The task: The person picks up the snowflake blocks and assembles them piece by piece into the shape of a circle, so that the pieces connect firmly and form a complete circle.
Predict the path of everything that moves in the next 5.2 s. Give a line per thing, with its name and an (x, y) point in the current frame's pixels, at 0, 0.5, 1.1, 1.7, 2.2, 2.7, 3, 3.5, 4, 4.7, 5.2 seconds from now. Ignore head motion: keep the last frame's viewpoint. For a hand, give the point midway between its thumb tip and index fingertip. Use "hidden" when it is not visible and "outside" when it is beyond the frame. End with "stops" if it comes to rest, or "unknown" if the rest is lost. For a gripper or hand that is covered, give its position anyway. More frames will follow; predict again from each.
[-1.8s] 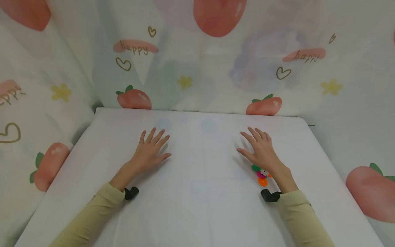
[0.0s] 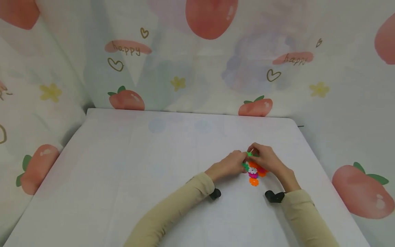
dark green snowflake block: (246, 165) (217, 148) (195, 144) (191, 145) (190, 151) (186, 155) (184, 153) stops
light green snowflake block: (249, 154) (234, 149) (205, 143) (196, 145) (194, 147) (189, 151) (186, 149) (185, 146) stops
dark green snowflake block: (257, 156) (257, 156) (257, 156) (257, 156) (257, 156) (257, 156) (257, 156) (257, 156) (257, 156) (238, 149) (216, 146)
left hand: (253, 167) (226, 150) (201, 145) (197, 146) (199, 144) (196, 151) (193, 149) (192, 147) stops
right hand: (255, 154) (241, 148) (212, 141) (204, 142) (202, 141) (209, 147) (224, 150) (252, 152) (265, 157) (247, 148) (224, 145)

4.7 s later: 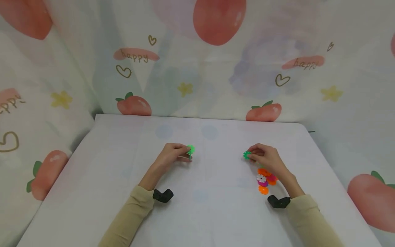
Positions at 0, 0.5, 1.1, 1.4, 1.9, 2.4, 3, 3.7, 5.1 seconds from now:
dark green snowflake block: (189, 155) (192, 157) (193, 157) (192, 158) (188, 158) (186, 161) (186, 160) (195, 167) (192, 166)
light green snowflake block: (191, 150) (193, 150) (195, 153) (195, 153) (195, 156) (193, 160) (191, 159) (197, 162) (193, 160)
dark green snowflake block: (247, 155) (224, 153) (204, 151) (201, 151) (200, 153) (199, 157) (198, 155) (200, 156) (195, 153)
left hand: (199, 150) (200, 152) (202, 154) (201, 154) (200, 155) (200, 157) (198, 154) (207, 158) (203, 153)
right hand: (255, 154) (232, 151) (214, 150) (211, 149) (208, 152) (207, 155) (205, 154) (208, 152) (272, 162)

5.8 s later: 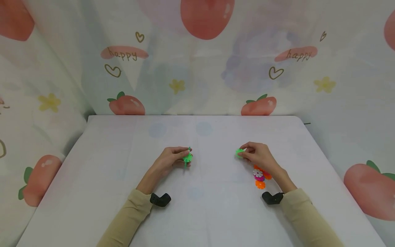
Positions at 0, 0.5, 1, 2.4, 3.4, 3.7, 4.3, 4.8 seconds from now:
dark green snowflake block: (189, 150) (191, 152) (194, 155) (194, 157) stops
light green snowflake block: (239, 153) (219, 150) (203, 151) (199, 152) (199, 154) (200, 153) stops
left hand: (197, 151) (198, 152) (200, 155) (201, 157) stops
right hand: (246, 153) (227, 148) (210, 148) (206, 149) (206, 151) (207, 149) (208, 150) (204, 158)

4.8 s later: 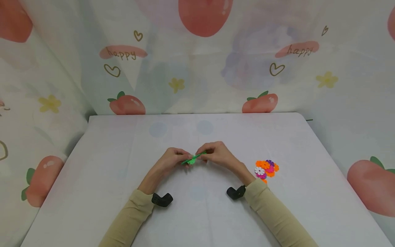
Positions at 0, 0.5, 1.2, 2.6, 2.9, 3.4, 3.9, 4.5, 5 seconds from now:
dark green snowflake block: (185, 162) (178, 159) (186, 160) stops
light green snowflake block: (191, 161) (183, 156) (192, 156) stops
left hand: (199, 157) (191, 154) (199, 152) stops

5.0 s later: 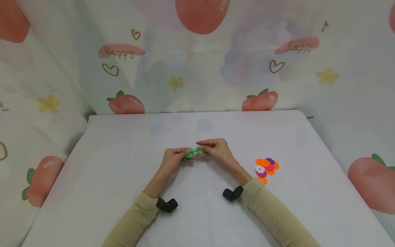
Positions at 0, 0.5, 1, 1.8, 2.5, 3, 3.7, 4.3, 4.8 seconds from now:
dark green snowflake block: (186, 158) (190, 167) (187, 170) (181, 169) (185, 169) (187, 168) (186, 171) stops
light green snowflake block: (191, 154) (191, 162) (186, 163) (181, 161) (183, 162) (184, 161) (184, 163) stops
dark green snowflake block: (196, 152) (196, 157) (190, 157) (186, 156) (186, 156) (186, 155) (188, 158) stops
light green snowflake block: (200, 150) (201, 152) (194, 151) (190, 151) (188, 150) (189, 150) (192, 152) stops
white snowflake block: (260, 169) (260, 169) (260, 169) (258, 170) (232, 153) (211, 145) (199, 148) stops
right hand: (205, 145) (210, 145) (238, 150) (264, 169) (237, 153) (216, 145) (208, 148) (208, 148) (205, 150)

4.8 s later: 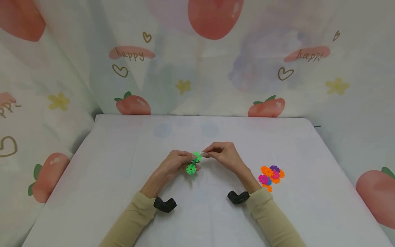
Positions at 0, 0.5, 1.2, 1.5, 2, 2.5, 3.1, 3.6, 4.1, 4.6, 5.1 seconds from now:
dark green snowflake block: (193, 176) (207, 178) (201, 176) (201, 175) (198, 176) (197, 176) (198, 179) (197, 180) (204, 180) (208, 181) (208, 180)
light green snowflake block: (191, 169) (201, 175) (196, 171) (195, 171) (193, 171) (192, 171) (193, 173) (192, 175) (197, 176) (201, 178) (200, 178)
dark green snowflake block: (194, 163) (199, 167) (194, 164) (193, 164) (192, 164) (192, 164) (193, 166) (192, 167) (196, 168) (196, 173) (196, 173)
light green snowflake block: (197, 157) (196, 160) (192, 157) (191, 157) (192, 156) (192, 156) (194, 160) (194, 160) (194, 162) (193, 167) (192, 167)
white snowflake block: (204, 154) (199, 155) (195, 153) (194, 152) (196, 152) (195, 151) (198, 154) (198, 155) (197, 155) (194, 161) (192, 160)
orange snowflake block: (268, 172) (268, 172) (268, 172) (268, 170) (256, 164) (228, 155) (206, 151) (203, 151) (199, 149) (196, 154) (194, 154)
right hand: (211, 154) (221, 153) (266, 165) (273, 170) (261, 165) (234, 154) (213, 150) (211, 150) (206, 148) (213, 150) (248, 162)

